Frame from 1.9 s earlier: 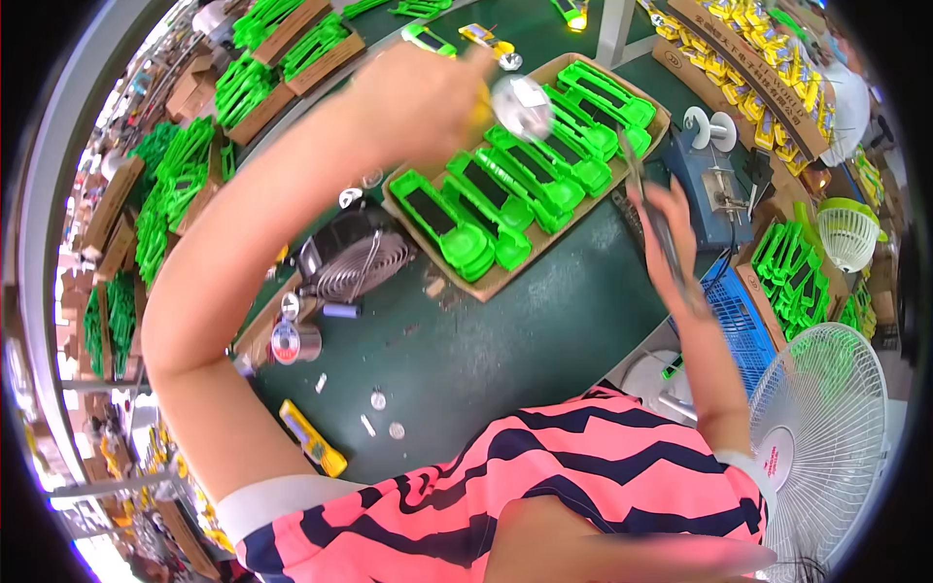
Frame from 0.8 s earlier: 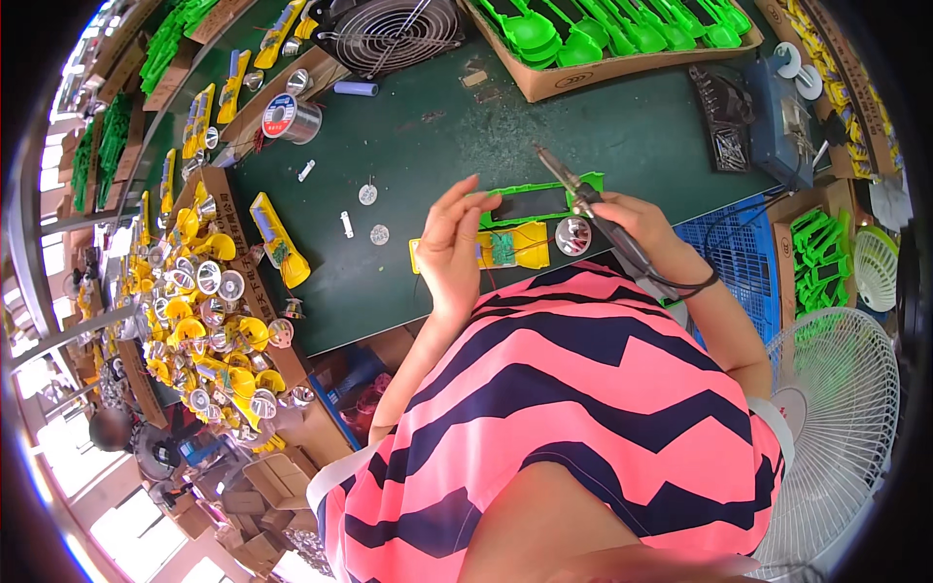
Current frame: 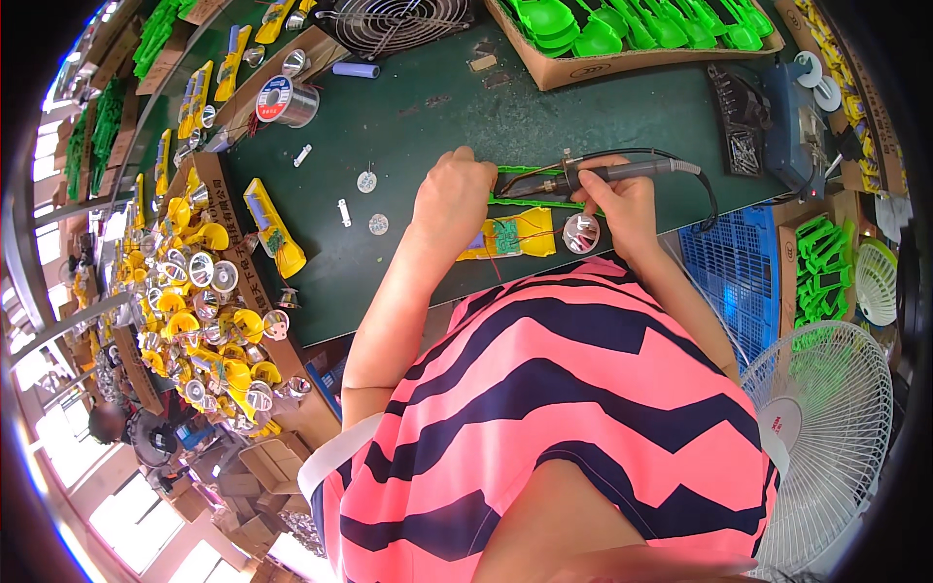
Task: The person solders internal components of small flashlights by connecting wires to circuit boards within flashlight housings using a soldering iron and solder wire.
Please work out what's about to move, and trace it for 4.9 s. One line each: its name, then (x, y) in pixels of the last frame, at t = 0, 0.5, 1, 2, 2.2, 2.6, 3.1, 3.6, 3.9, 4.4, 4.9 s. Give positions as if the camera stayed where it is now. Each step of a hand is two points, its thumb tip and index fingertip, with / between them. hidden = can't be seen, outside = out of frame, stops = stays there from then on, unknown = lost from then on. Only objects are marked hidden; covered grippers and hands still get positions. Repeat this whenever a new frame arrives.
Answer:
soldering iron: (590, 176) (601, 179) (630, 197) (621, 187) (644, 209) (640, 202) (637, 192) (599, 182) (637, 169) (623, 164) (634, 196)
green flashlight housing: (532, 185) (536, 186) (540, 187) (534, 188) (542, 188) (542, 188) (539, 186) (499, 189) stops
left hand: (480, 186)/(485, 187) (478, 187)/(484, 188) (476, 188)/(483, 186) (475, 189)/(481, 187) (469, 193)/(477, 191) (474, 189)/(477, 186) (513, 235)/(524, 226) (512, 195)/(516, 193) (508, 192)/(511, 194) stops
right hand: (581, 176)/(579, 169) (593, 181)/(593, 168) (617, 202)/(619, 185) (605, 191)/(605, 179) (627, 213)/(633, 193) (610, 223)/(619, 181) (606, 219)/(618, 172) (577, 210)/(567, 170) (622, 183)/(622, 162) (600, 174)/(600, 160) (615, 203)/(616, 185)

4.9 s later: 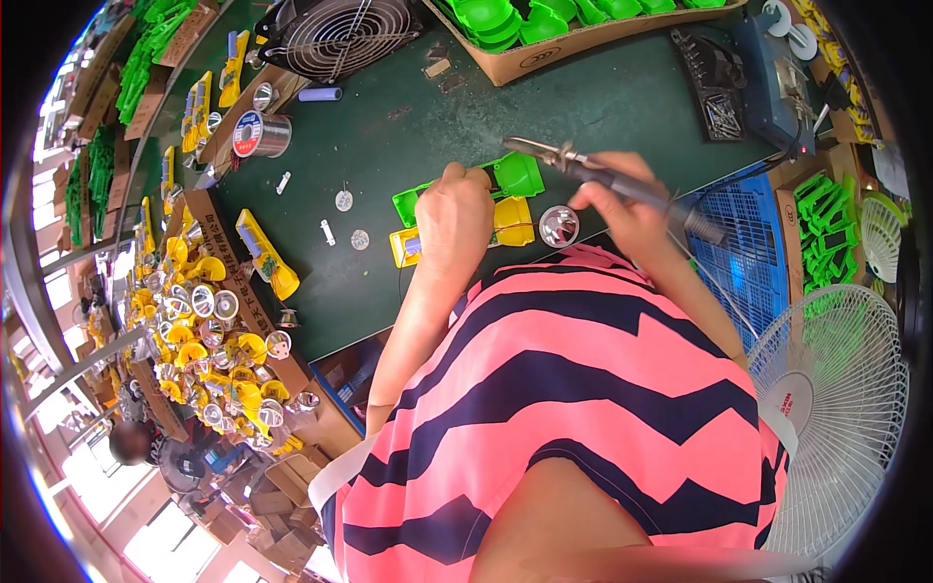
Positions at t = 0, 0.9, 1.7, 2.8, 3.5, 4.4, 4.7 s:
soldering iron: (605, 178) (555, 175) (603, 216) (614, 217) stops
yellow flashlight housing with circuit and reflector: (464, 233) (478, 210) (470, 208) stops
green flashlight housing: (469, 188) (469, 164) stops
left hand: (480, 189)/(482, 186) (486, 213)/(482, 203) (486, 215)/(482, 215) (445, 269)/(431, 281) (485, 230)/(490, 214) stops
right hand: (586, 188)/(584, 169) (540, 220)/(532, 154) (582, 219)/(589, 201) (593, 224)/(599, 203) stops

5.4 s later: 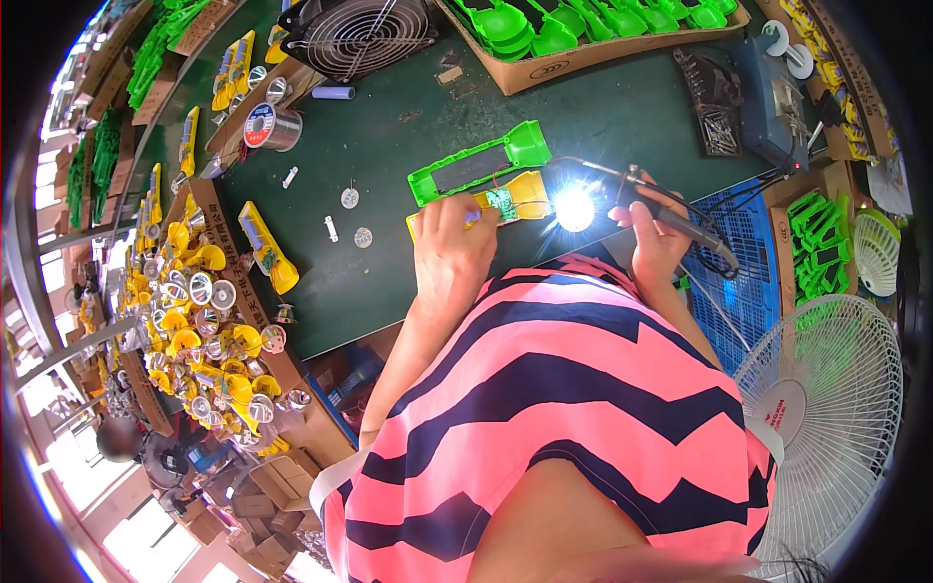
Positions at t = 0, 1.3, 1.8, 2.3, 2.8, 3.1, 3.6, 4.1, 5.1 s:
soldering iron: (649, 208) (689, 182) (696, 181) (721, 5) (797, 45) (651, 182) (595, 213) (570, 171) (615, 188)
yellow flashlight housing with circuit and reflector: (481, 207) outside outside outside hidden hidden hidden hidden hidden
green flashlight housing: (478, 165) outside outside outside hidden hidden hidden hidden hidden
yellow flashlight housing with circuit and reflector: hidden outside outside (535, 169) (460, 213) (459, 231) (466, 240) stops
green flashlight housing: hidden outside outside outside (695, 0) (581, 146) (510, 194) stops
left hand: (490, 237)/(494, 208) outside outside (483, 208)/(505, 142) (486, 210)/(485, 189) (503, 221)/(501, 215) (447, 201)/(450, 196) (458, 212)/(462, 210) (455, 210)/(457, 209)
right hand: (627, 209)/(637, 187) (677, 173)/(674, 176) (686, 179)/(682, 178) (711, 4)/outside (756, 34)/(756, 6) (630, 178)/(629, 151) (567, 218)/(573, 191) (550, 177)/(548, 173) (587, 205)/(590, 174)

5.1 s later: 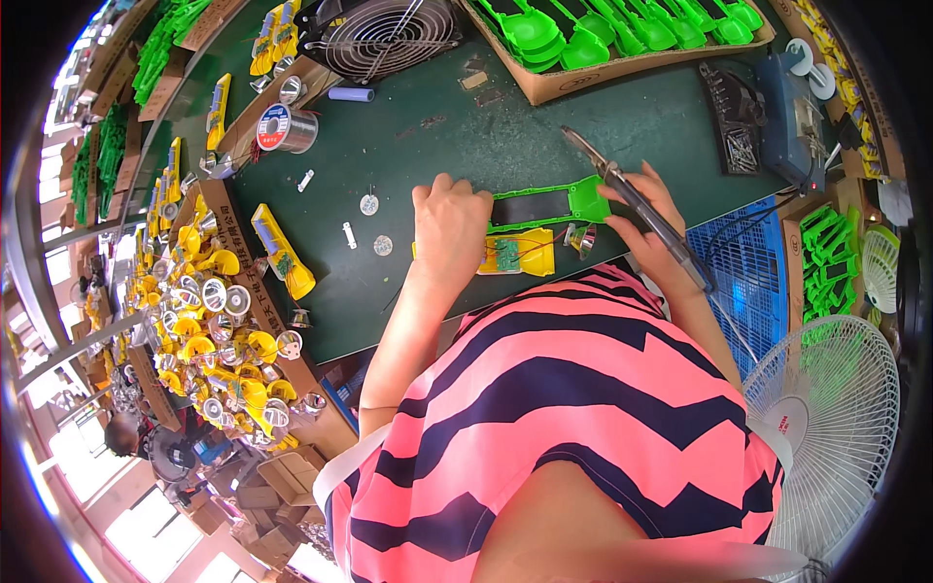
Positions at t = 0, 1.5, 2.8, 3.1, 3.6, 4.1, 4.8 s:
soldering iron: (639, 204) (630, 201) (620, 221) (567, 223) (600, 210) (628, 244) (627, 241)
yellow flashlight housing with circuit and reflector: (490, 254) (490, 254) (490, 254) (491, 249) (505, 228) stops
green flashlight housing: (536, 206) (501, 207) (501, 207) (499, 201) (502, 179) stops
left hand: (476, 218)/(478, 217) (508, 214)/(511, 210) (511, 207)/(514, 207) (519, 219)/(518, 208) (520, 237)/(517, 230) (506, 233)/(503, 230) (509, 232)/(504, 230)
right hand: (609, 219)/(614, 189) (599, 211)/(605, 184) (583, 236)/(598, 192) (550, 264)/(558, 206) (571, 234)/(573, 191) (610, 248)/(617, 229) (606, 247)/(613, 228)

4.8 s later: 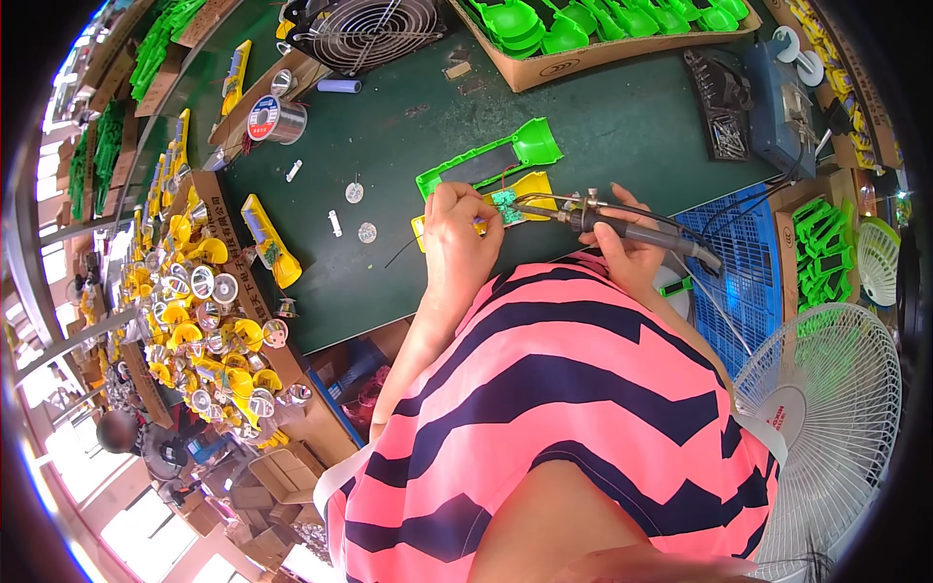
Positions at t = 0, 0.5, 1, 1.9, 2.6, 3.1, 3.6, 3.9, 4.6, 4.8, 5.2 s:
soldering iron: (612, 226) (623, 228) (620, 233) (621, 232) (625, 222) (675, 202) (708, 163) (692, 184) (685, 191) (742, 174) (735, 8)
yellow flashlight housing with circuit and reflector: (484, 207) (484, 207) (484, 207) (484, 207) (484, 207) (484, 207) (505, 193) outside outside stops
green flashlight housing: (488, 160) (488, 160) (488, 160) (488, 160) (488, 160) (488, 163) (487, 170) outside outside stops
yellow flashlight housing with circuit and reflector: hidden hidden hidden hidden hidden hidden hidden outside outside outside (540, 187)
left hand: (492, 219)/(488, 217) (489, 216)/(485, 211) (455, 257)/(437, 265) (492, 239)/(503, 222) (491, 235)/(502, 222) (425, 190)/(426, 161) (466, 228)/(435, 214) outside outside outside (513, 213)/(549, 156)
right hand: (590, 233)/(597, 213) (602, 234)/(609, 213) (599, 238)/(605, 219) (596, 233)/(602, 220) (600, 227)/(606, 209) (658, 201)/(666, 184) (696, 154)/(702, 143) (682, 173)/(682, 166) (672, 188)/(679, 184) (727, 155)/(724, 155) (726, 0)/outside

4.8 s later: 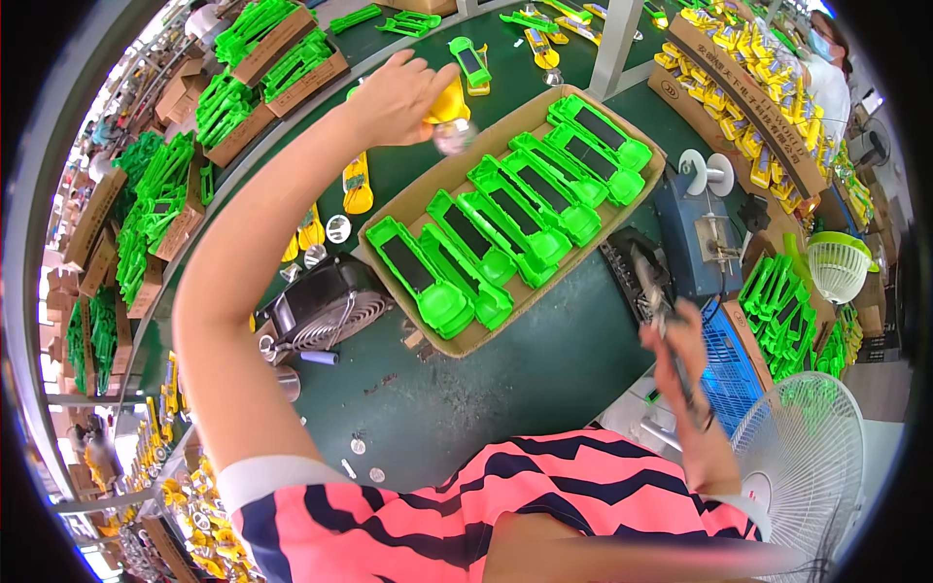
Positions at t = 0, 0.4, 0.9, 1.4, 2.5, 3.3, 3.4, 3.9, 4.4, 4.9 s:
soldering iron: (668, 343) (641, 151) (709, 181) (569, 370) (553, 394) (572, 398) (578, 407) stops
yellow flashlight housing with circuit and reflector: (445, 102) (498, 442) (460, 458) (468, 456) stops
green flashlight housing: (599, 131) (594, 135) (613, 187) (507, 397) (505, 413) stops
left hand: (433, 131)/(455, 81) (484, 454)/(502, 405) (488, 445)/(488, 439) (486, 445)/(484, 441) (464, 416)/(465, 415) (462, 416)/(464, 416) (462, 416)/(463, 416) (457, 419)/(462, 416) (460, 426)/(462, 421) (487, 471)/(486, 467)
right hand: (651, 333)/(650, 332) (631, 147)/(624, 117) (676, 179)/(675, 148) (558, 372)/(557, 353) (544, 397)/(542, 390) (558, 406)/(557, 391) (563, 415)/(565, 396) (560, 428)/(566, 395) stops

